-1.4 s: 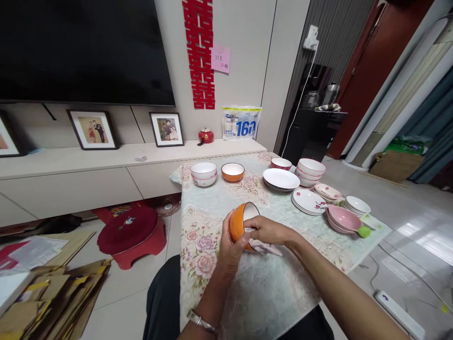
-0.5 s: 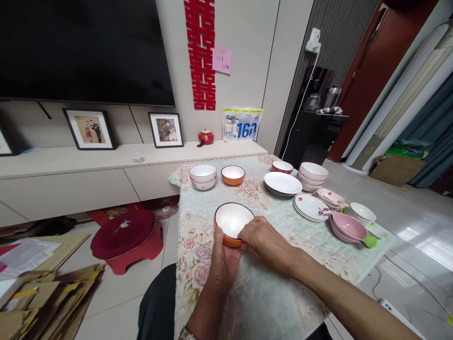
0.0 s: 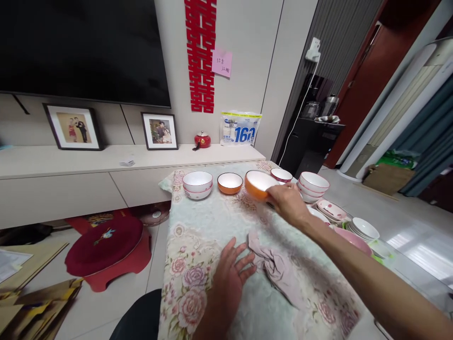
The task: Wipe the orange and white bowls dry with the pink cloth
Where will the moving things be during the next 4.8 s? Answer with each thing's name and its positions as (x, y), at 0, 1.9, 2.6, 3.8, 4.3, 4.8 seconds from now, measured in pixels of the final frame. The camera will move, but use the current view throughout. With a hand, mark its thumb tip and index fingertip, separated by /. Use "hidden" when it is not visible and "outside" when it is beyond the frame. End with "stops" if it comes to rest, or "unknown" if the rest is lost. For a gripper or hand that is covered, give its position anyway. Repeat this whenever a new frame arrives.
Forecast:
orange bowl with white inside: (261, 185) (283, 173) stops
orange bowl with white inside: (230, 183) (227, 181) (232, 234) (245, 249) (243, 248) (240, 244)
pink cloth: (275, 267) (275, 267) hidden (242, 248) (245, 268) (242, 261)
right hand: (271, 196)/(268, 198) (235, 186)/(234, 183) (246, 252)/(241, 258) (241, 247)/(239, 248) (250, 280)/(239, 278) (236, 271)/(238, 275)

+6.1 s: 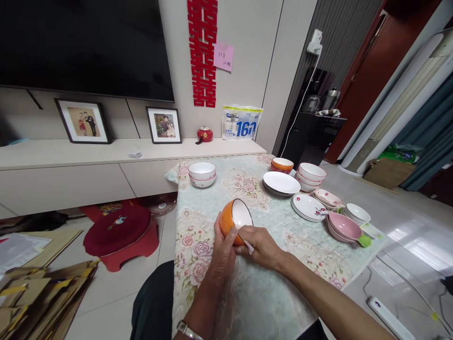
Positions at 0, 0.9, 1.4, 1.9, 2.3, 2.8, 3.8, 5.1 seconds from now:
pink cloth: (247, 241) (249, 242) (254, 236) (253, 246) (245, 226) (250, 226) (258, 242) (253, 246)
right hand: (238, 245)/(240, 247) (237, 246)/(244, 247) (238, 241)/(248, 247) (240, 248)/(246, 249) (246, 250)/(245, 250) (250, 251)/(245, 252) (243, 249)/(242, 245) (235, 255)/(240, 249)

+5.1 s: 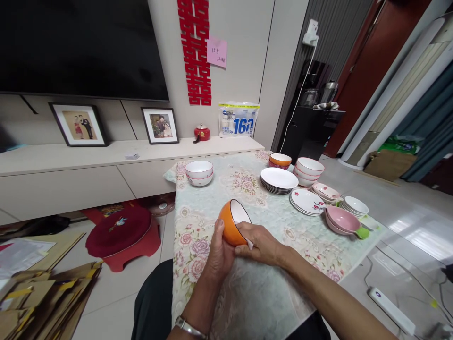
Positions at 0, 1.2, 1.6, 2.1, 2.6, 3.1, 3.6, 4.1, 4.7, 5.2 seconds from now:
orange bowl with white inside: (235, 222) (245, 218) (241, 214) (247, 221) (247, 218) (247, 221) (250, 229) (247, 227) (242, 224) (235, 226)
pink cloth: (249, 242) (261, 206) (237, 215) (254, 203) (230, 215) (258, 205) (258, 214) (229, 231) (249, 201) (232, 216)
left hand: (221, 217)/(229, 210) (242, 227)/(240, 217) (244, 229)/(241, 217) (248, 233)/(247, 224) (248, 236)/(244, 235) (246, 234)/(245, 224) (247, 234)/(243, 230) unknown
right hand: (231, 252)/(237, 246) (265, 195)/(254, 199) (235, 222)/(230, 214) (247, 191)/(245, 199) (228, 225)/(222, 225) (252, 193)/(249, 202) (253, 201)/(254, 210) (227, 222)/(228, 226) (248, 194)/(243, 196) (235, 208)/(227, 204)

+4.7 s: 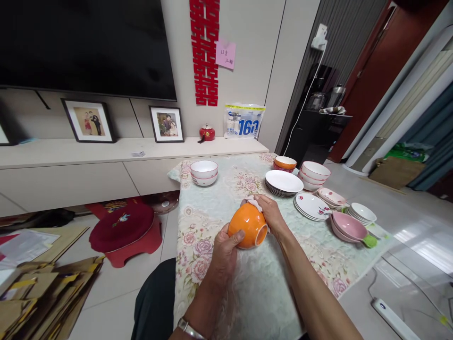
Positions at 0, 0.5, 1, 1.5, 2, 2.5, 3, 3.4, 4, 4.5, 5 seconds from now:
orange bowl with white inside: (248, 226) (240, 227) (249, 223) (246, 226) (255, 228) (255, 228) (254, 228) (241, 229) (253, 226) (256, 231) (252, 237)
pink cloth: (254, 203) (238, 218) (265, 222) (245, 215) (268, 210) (237, 231) (253, 204) (239, 225) (267, 211) (264, 209) (245, 227)
left hand: (244, 231)/(243, 222) (243, 228)/(242, 217) (250, 234)/(248, 221) (248, 233)/(248, 220) (253, 236)/(251, 227) (257, 245)/(253, 240) (252, 239)/(250, 230) (248, 234)/(247, 221) (251, 237)/(249, 223) (249, 233)/(250, 231) (250, 237)/(252, 231)
right hand: (254, 196)/(249, 197) (241, 209)/(232, 204) (259, 203)/(254, 204) (243, 208)/(236, 205) (260, 201)/(263, 209) (240, 223)/(237, 225) (259, 200)/(253, 203) (247, 224)/(234, 213) (259, 204)/(256, 208) (264, 204)/(257, 206) (248, 217)/(238, 215)

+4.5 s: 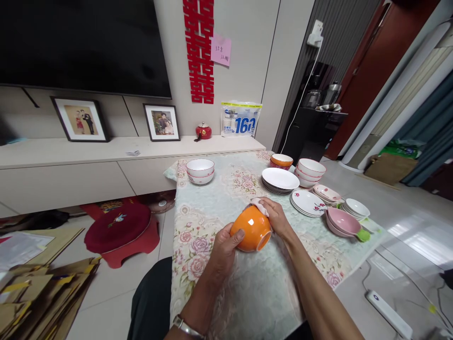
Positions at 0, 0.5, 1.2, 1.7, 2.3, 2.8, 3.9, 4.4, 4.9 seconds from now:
orange bowl with white inside: (251, 229) (248, 234) (235, 219) (242, 224) (237, 227) (250, 226) (248, 227) (234, 230) (249, 224)
pink cloth: (260, 206) (241, 225) (238, 226) (253, 206) (237, 225) (264, 207) (255, 203) (234, 217) hidden
left hand: (244, 230)/(246, 228) (246, 234)/(248, 228) (235, 224)/(237, 215) (237, 225)/(241, 217) (239, 227)/(243, 221) (239, 227)/(245, 223) (240, 228)/(241, 227) (237, 224)/(239, 217) (238, 226)/(240, 221)
right hand: (260, 201)/(253, 203) (243, 214)/(234, 213) (246, 231)/(241, 209) (257, 205)/(248, 196) (240, 217)/(232, 206) (256, 200)/(255, 208) (255, 199)/(254, 206) (240, 218)/(231, 207) unknown

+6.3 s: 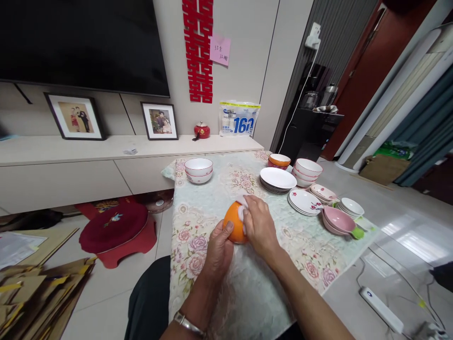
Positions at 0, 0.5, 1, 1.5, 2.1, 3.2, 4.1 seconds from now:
orange bowl with white inside: (238, 223) (242, 221) (237, 217) (239, 212) (242, 203) (239, 207) (233, 201)
pink cloth: (242, 208) (247, 202) (256, 224) (260, 223) (248, 222) (245, 194) (242, 210)
left hand: (234, 221)/(236, 214) (235, 221)/(237, 213) (220, 216)/(223, 206) (221, 214)/(224, 206) (233, 198)/(234, 193) (225, 198)/(236, 194) (224, 198)/(223, 192)
right hand: (246, 210)/(240, 199) (249, 196)/(241, 198) (252, 202)/(248, 205) (256, 206)/(252, 204) (242, 215)/(243, 219) (239, 208)/(232, 208) (234, 218)/(233, 216)

